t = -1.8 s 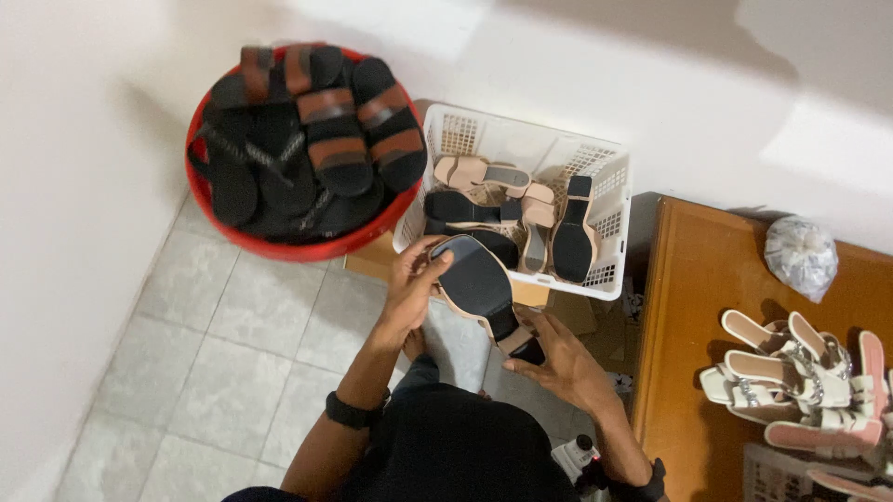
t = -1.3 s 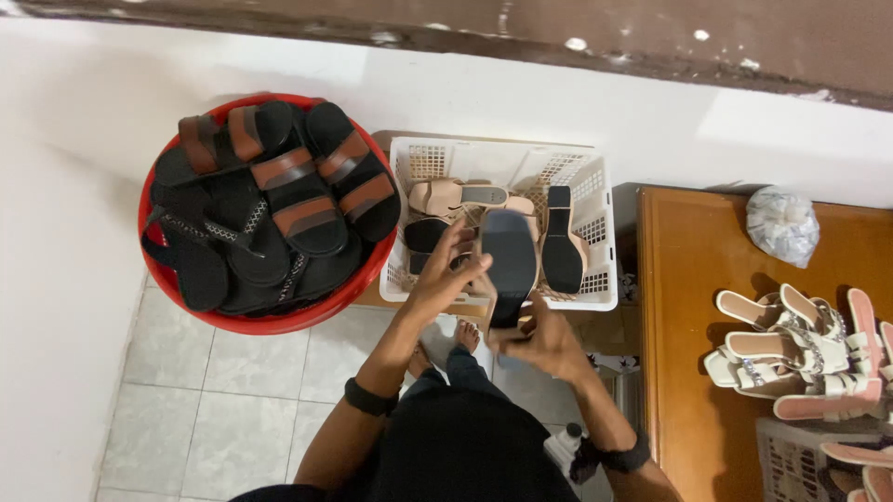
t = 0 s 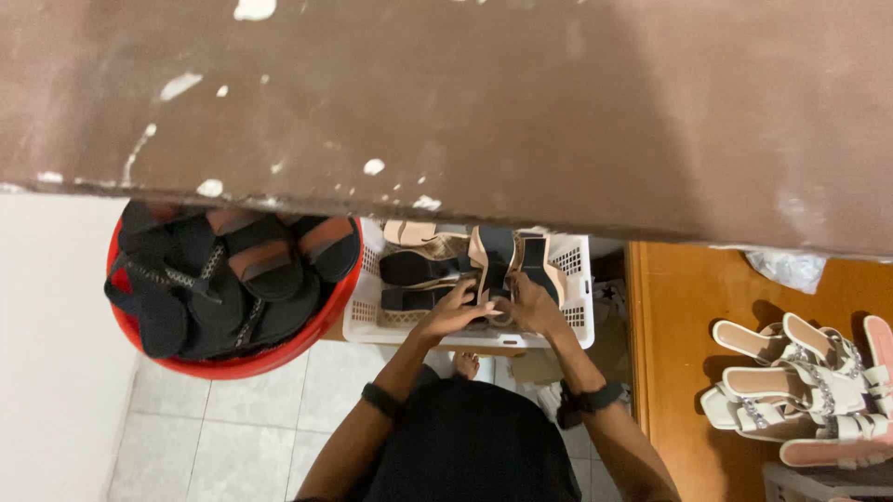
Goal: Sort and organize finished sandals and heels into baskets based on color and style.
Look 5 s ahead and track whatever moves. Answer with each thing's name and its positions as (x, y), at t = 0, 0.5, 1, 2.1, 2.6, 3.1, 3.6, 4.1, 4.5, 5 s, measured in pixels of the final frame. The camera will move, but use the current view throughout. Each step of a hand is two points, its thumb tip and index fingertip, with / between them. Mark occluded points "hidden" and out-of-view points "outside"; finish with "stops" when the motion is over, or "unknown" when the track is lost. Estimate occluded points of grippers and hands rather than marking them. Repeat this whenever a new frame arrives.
left hand: (492, 308)/(479, 281) (441, 298)/(457, 274) (443, 359)/(474, 324) outside outside outside outside outside outside outside
right hand: (497, 300)/(512, 274) (523, 318)/(545, 284) (523, 416)/(556, 384) outside outside outside outside outside outside outside

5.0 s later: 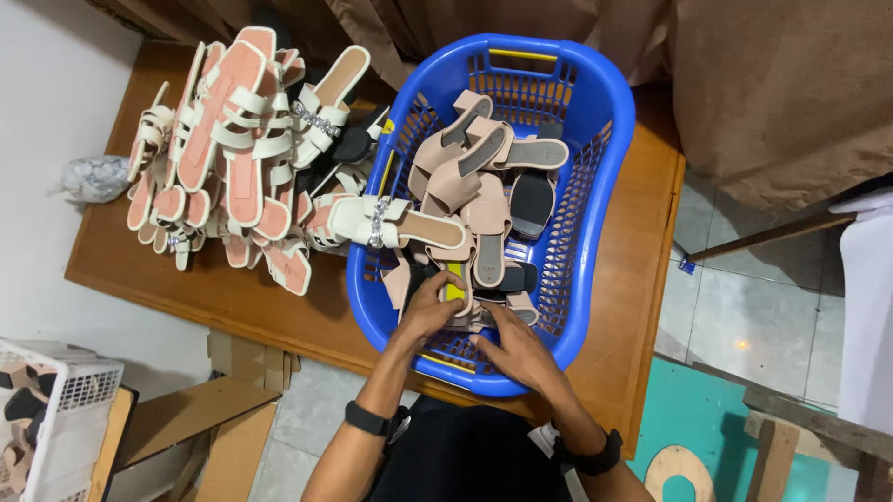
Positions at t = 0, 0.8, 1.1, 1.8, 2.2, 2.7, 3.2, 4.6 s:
beige heeled sandal with yellow insole: (452, 279) (382, 409) outside outside outside outside outside (22, 473)
left hand: (463, 305)/(461, 288) (305, 499)/(311, 424) outside outside outside outside outside (65, 473)/(64, 462)
right hand: (472, 340)/(481, 302) (441, 357)/(438, 329) (293, 455)/(290, 422) outside outside outside outside (34, 483)/(29, 476)

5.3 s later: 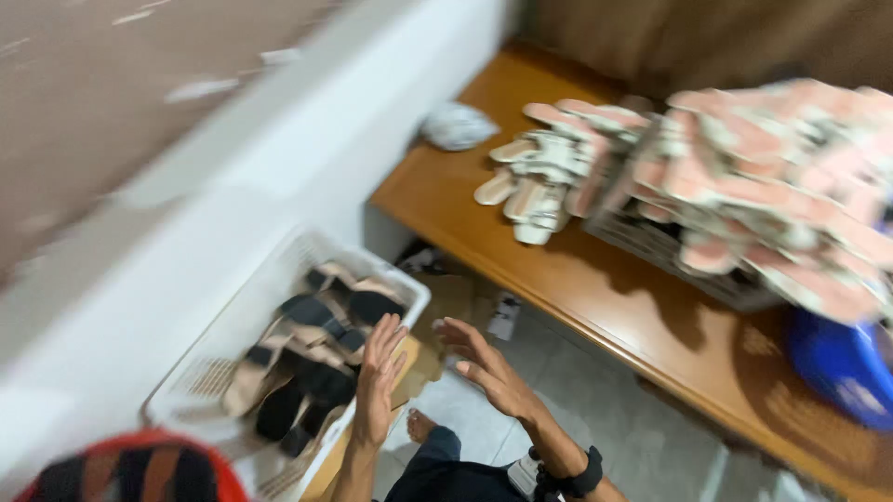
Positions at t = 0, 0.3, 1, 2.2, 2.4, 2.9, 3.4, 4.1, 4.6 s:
left hand: (385, 360)/(386, 318) (579, 381)/(570, 325) outside outside outside outside outside outside outside
right hand: (455, 365)/(447, 320) (656, 408)/(638, 350) outside outside outside outside outside outside (760, 426)/(723, 426)

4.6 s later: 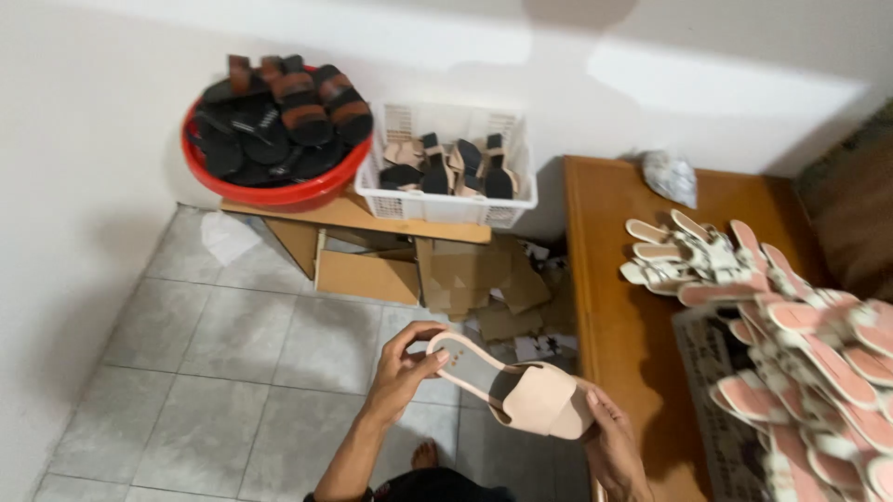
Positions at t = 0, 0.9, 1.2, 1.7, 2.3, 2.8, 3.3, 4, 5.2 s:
beige heeled sandal with grey insole: (511, 388) (423, 217) (416, 189) (406, 157) (376, 143) (392, 163) (389, 155) (399, 152) (399, 152)
left hand: (447, 355)/(446, 331) (373, 218)/(371, 201) (373, 178)/(371, 172) (401, 167)/(395, 154) (381, 165)/(364, 161) (388, 187)/(383, 184) (389, 188)/(387, 181) (429, 139)/(450, 143) outside
right hand: (589, 392)/(569, 383) (479, 224)/(447, 235) (456, 223)/(442, 211) (422, 187)/(423, 174) (386, 161)/(392, 152) (399, 188)/(406, 167) (395, 179)/(397, 165) (470, 174)/(484, 168) outside

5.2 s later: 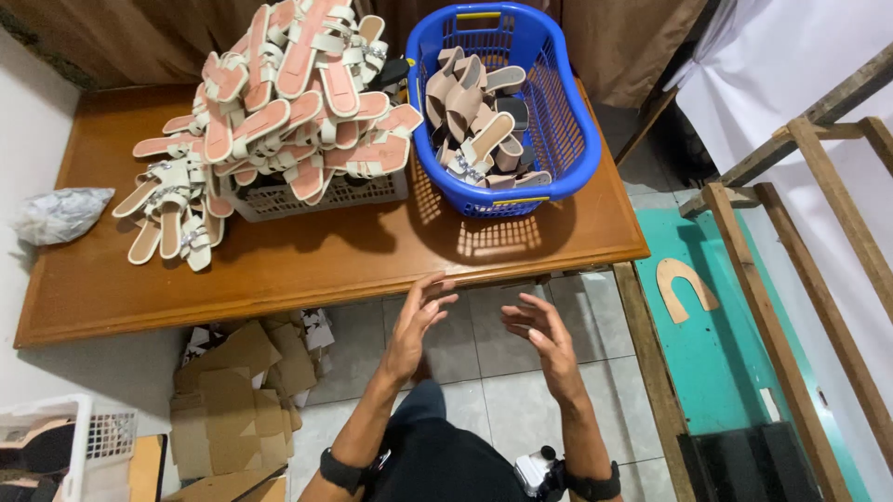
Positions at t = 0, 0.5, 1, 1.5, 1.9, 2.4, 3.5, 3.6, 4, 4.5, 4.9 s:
beige heeled sandal with grey insole: (519, 181) (519, 181) (519, 181) (510, 163) (513, 174) (507, 168) (447, 262) (426, 297) (352, 425) outside outside
left hand: (430, 303)/(441, 273) (424, 189)/(431, 174) (462, 156)/(461, 150) (499, 161)/(483, 157) (490, 172)/(485, 174) (490, 160)/(491, 160) (435, 273)/(431, 253) (410, 321)/(405, 303) outside outside outside
right hand: (529, 333)/(520, 298) (517, 213)/(516, 193) (512, 162)/(517, 145) (547, 130)/(545, 117) (546, 138)/(542, 126) (542, 140)/(538, 124) (500, 236)/(475, 219) (478, 267)/(453, 250) (394, 382)/(362, 376) (255, 485)/(219, 496) outside

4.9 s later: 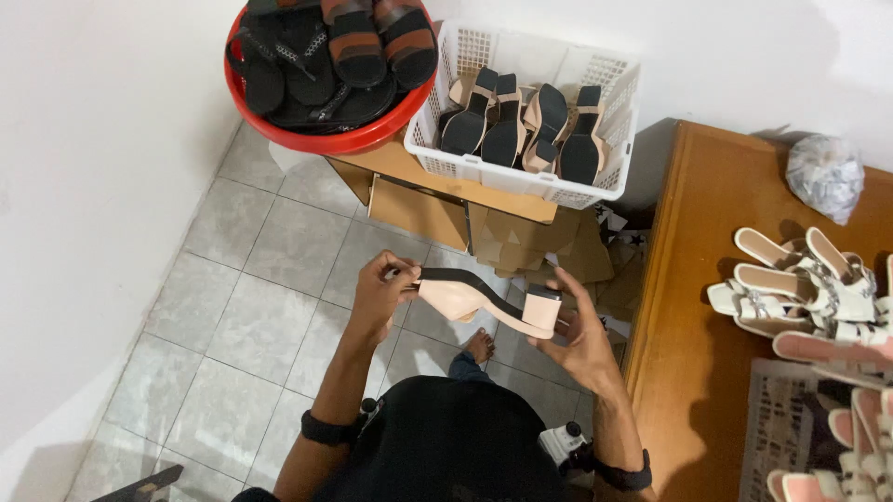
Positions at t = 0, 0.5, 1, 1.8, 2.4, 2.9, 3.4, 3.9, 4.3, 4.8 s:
beige heeled sandal with grey insole: (488, 300) (465, 216) (455, 147) (444, 107) (438, 117) (439, 115) (439, 115) (439, 115) hidden hidden
left hand: (414, 269)/(410, 272) (417, 202)/(406, 177) (427, 93)/(433, 82) (447, 149)/(432, 125) (443, 147)/(427, 135) (435, 97)/(449, 101) (476, 97)/(505, 98) (575, 320)/(612, 320) outside outside
right hand: (531, 341)/(558, 269) (513, 263)/(524, 217) (466, 179)/(467, 158) (448, 120)/(455, 114) (446, 119)/(455, 108) (478, 110)/(490, 97) (525, 171)/(550, 158) (583, 406)/(620, 401) outside outside

